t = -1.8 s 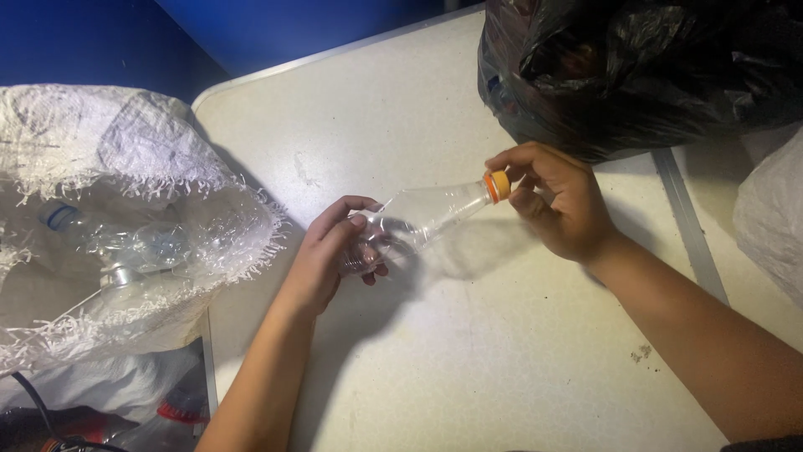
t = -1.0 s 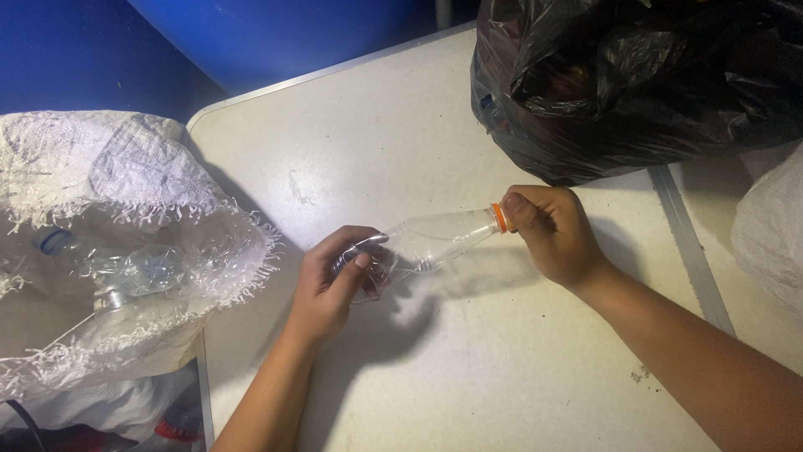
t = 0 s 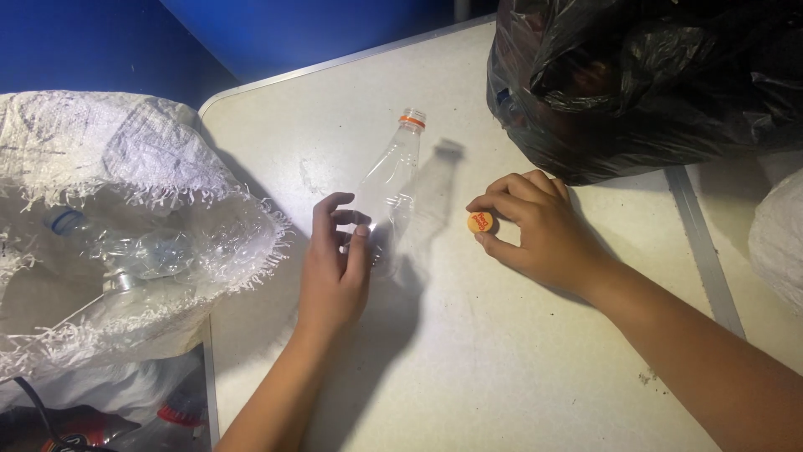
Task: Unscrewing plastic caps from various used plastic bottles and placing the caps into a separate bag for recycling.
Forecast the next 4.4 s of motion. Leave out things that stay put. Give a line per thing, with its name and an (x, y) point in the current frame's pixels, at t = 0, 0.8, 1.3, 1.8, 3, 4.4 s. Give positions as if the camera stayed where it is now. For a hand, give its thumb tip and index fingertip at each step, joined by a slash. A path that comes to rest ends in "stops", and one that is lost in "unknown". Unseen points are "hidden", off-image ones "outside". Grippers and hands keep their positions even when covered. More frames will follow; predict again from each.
clear plastic bottle with orange neck ring: (386, 188) (417, 225) (420, 227) (420, 227) (350, 201) hidden
orange bottle cap: (479, 222) (482, 221) (489, 197) outside hidden hidden
left hand: (362, 228)/(351, 200) (403, 248)/(373, 205) (398, 233)/(383, 223) (398, 231)/(384, 225) (410, 240)/(400, 221) (406, 240)/(394, 234)
right hand: (480, 240)/(475, 211) (472, 257)/(471, 192) (485, 213)/(480, 190) (671, 35)/outside (374, 281)/(365, 198) (567, 267)/(564, 260)

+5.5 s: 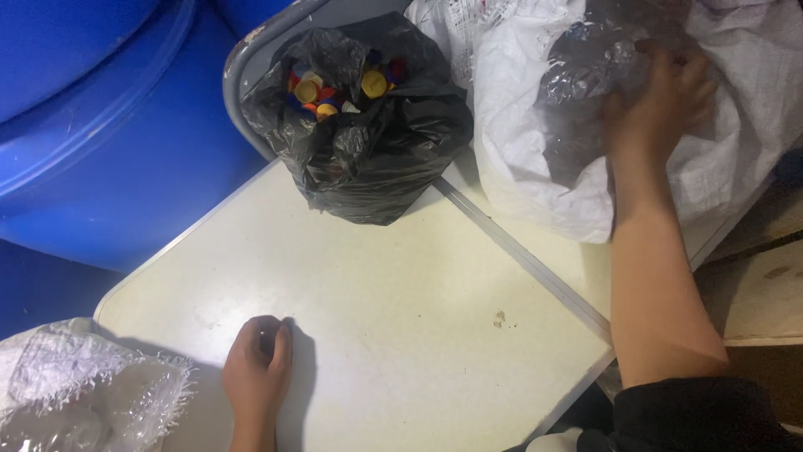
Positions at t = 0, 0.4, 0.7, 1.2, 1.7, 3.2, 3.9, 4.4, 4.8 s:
flattened clear bottle with white neck ring: hidden (617, 120) (306, 269) (269, 303) (289, 309) (312, 318) (315, 321) (283, 324) (274, 326)
blue bottle cap: hidden hidden (244, 257) (265, 259) (322, 272) (344, 280) (352, 284) (339, 265) (331, 285)
left hand: (285, 324)/(278, 328) (282, 326)/(275, 327) (295, 342)/(290, 320) (274, 342)/(265, 312) (271, 349)/(270, 322) (301, 347)/(302, 343) (307, 350)/(309, 346) (263, 338)/(279, 333) (261, 350)/(241, 320)
right hand: (612, 101)/(642, 48) (589, 138)/(633, 117) (340, 294)/(341, 272) (322, 327)/(305, 311) (325, 260)/(342, 285) (334, 267)/(373, 285) (338, 271)/(380, 287) (336, 266)/(347, 270) (340, 298)/(325, 278)

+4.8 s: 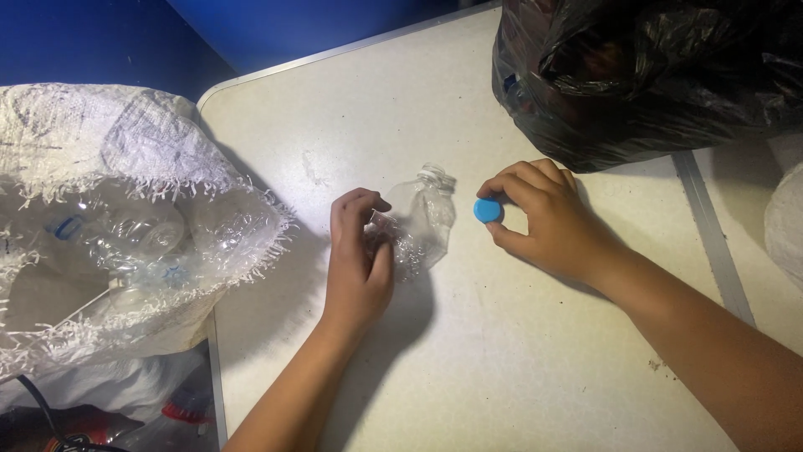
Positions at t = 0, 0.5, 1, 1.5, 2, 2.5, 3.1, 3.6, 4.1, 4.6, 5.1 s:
flattened clear bottle with white neck ring: (414, 226) (424, 225) (424, 225) (424, 225) (424, 225) (424, 225) (392, 180) (268, 224) (90, 240) (52, 279) hidden
blue bottle cap: (487, 210) (484, 211) (484, 212) (693, 30) outside outside outside stops
left hand: (380, 240)/(373, 198) (420, 243)/(409, 216) (419, 242)/(410, 216) (419, 241)/(409, 215) (417, 240)/(407, 212) (417, 241)/(406, 214) (395, 213)/(390, 177) (405, 219)/(404, 195) (422, 242)/(414, 225) (402, 226)/(414, 221) (398, 231)/(413, 225)
right hand: (490, 229)/(485, 197) (486, 233)/(475, 189) (485, 233)/(478, 199) (681, 96)/(691, 76) (795, 43)/outside outside (409, 227)/(402, 201) (302, 253)/(294, 218) (130, 272)/(135, 236) (90, 281)/(39, 231) (484, 253)/(478, 245)

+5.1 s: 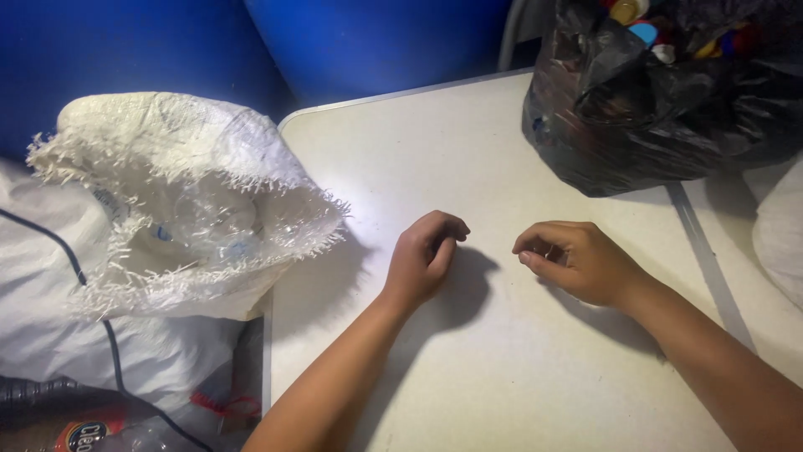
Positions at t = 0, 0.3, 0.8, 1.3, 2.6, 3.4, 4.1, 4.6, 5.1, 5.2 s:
crumpled clear bottle with red neck ring: hidden hidden hidden hidden (496, 194) (487, 211) (513, 229) (518, 268) (511, 264) (511, 265)
red bottle cap: hidden hidden outside hidden (449, 153) (497, 167) (542, 205) (548, 236) stops
left hand: (448, 236)/(461, 232) (499, 278)/(512, 272) (495, 282)/(507, 274) (486, 275)/(497, 269) (482, 261)/(472, 215) (473, 259)/(475, 220) (471, 269)/(491, 237) (480, 305)/(500, 274) (473, 289)/(486, 276) (483, 291)/(485, 268)
right hand: (520, 261)/(513, 256) (532, 257)/(527, 253) (678, 244)/(679, 236) outside (510, 231)/(517, 209) (532, 215)/(515, 222) (547, 200)/(545, 215) (542, 220)/(569, 244) (537, 219)/(560, 248) (535, 216)/(561, 249)

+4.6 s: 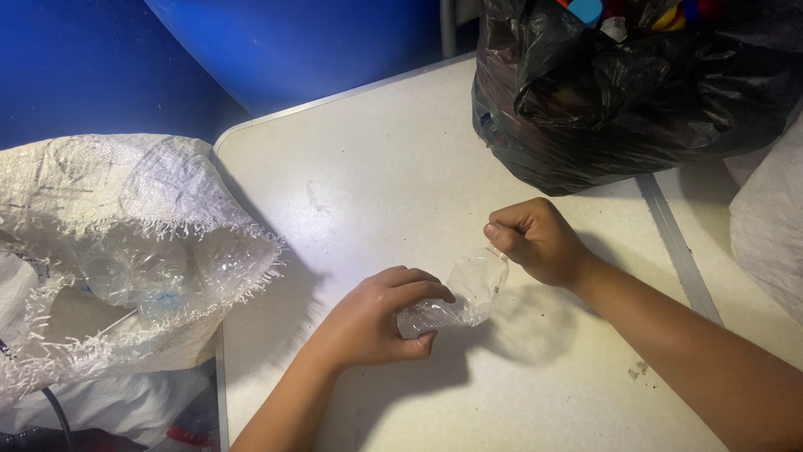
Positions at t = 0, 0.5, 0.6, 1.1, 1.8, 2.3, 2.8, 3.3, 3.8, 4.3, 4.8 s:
crumpled clear bottle with red neck ring: (459, 294) (451, 290) (451, 291) (457, 292) (398, 244) (401, 254) (403, 250) (403, 250) (403, 250) (403, 250) (387, 239)
red bottle cap: (497, 246) (490, 247) (491, 248) (483, 236) (472, 220) (467, 239) (467, 239) (467, 239) (468, 234) (582, 39) (574, 14)
left hand: (427, 334)/(446, 297) (417, 317)/(432, 299) (429, 318)/(430, 290) (441, 326)/(435, 299) (401, 258)/(404, 259) (404, 269)/(379, 265) (407, 275)/(388, 266) (407, 275)/(389, 265) (408, 273)/(389, 266) (406, 268)/(386, 265) (403, 264)/(381, 262)
right hand: (489, 228)/(522, 250) (482, 229)/(513, 257) (480, 226)/(513, 257) (487, 233)/(524, 254) (473, 231)/(470, 215) (476, 277)/(457, 211) (475, 281)/(456, 209) (472, 277)/(457, 213) (475, 249)/(470, 224) (581, 66)/(595, 47) (505, 106)/(514, 107)

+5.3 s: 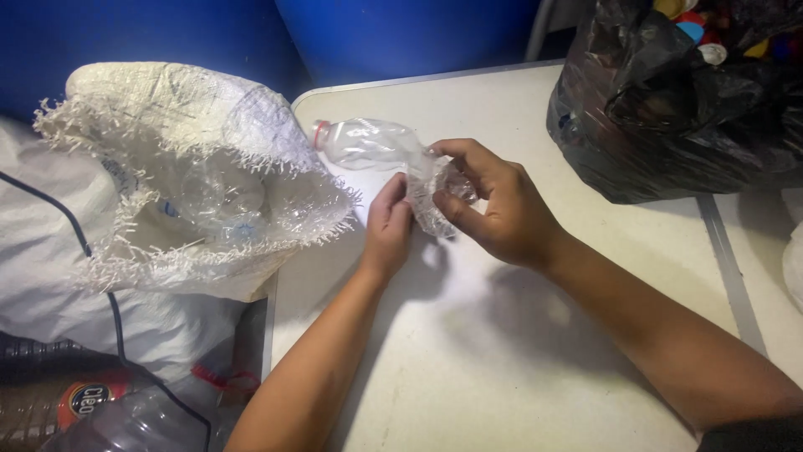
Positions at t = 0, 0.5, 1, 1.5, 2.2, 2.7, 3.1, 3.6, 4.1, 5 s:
crumpled clear bottle with red neck ring: (399, 161) (209, 210) (221, 211) (219, 195) hidden hidden hidden hidden hidden hidden
white woven sack with frayed rim: (194, 182) (194, 182) (206, 190) (227, 176) (138, 162) (175, 196) (234, 192) (233, 200) (267, 192) (212, 214)
left hand: (411, 201)/(427, 189) (475, 240)/(466, 223) (395, 305)/(401, 286) (166, 239)/(136, 257) outside (44, 265)/(61, 245) (89, 287)/(89, 270) (100, 301)/(94, 285) (149, 301)/(158, 288) (70, 317)/(62, 299)
right hand: (431, 197)/(429, 160) (267, 218)/(224, 178) (274, 218)/(229, 185) (278, 224)/(250, 188) (266, 193)/(256, 151) (186, 223)/(167, 163) (238, 246)/(184, 216) (228, 259)/(180, 243) (237, 265)/(201, 256) (279, 166)/(260, 102)

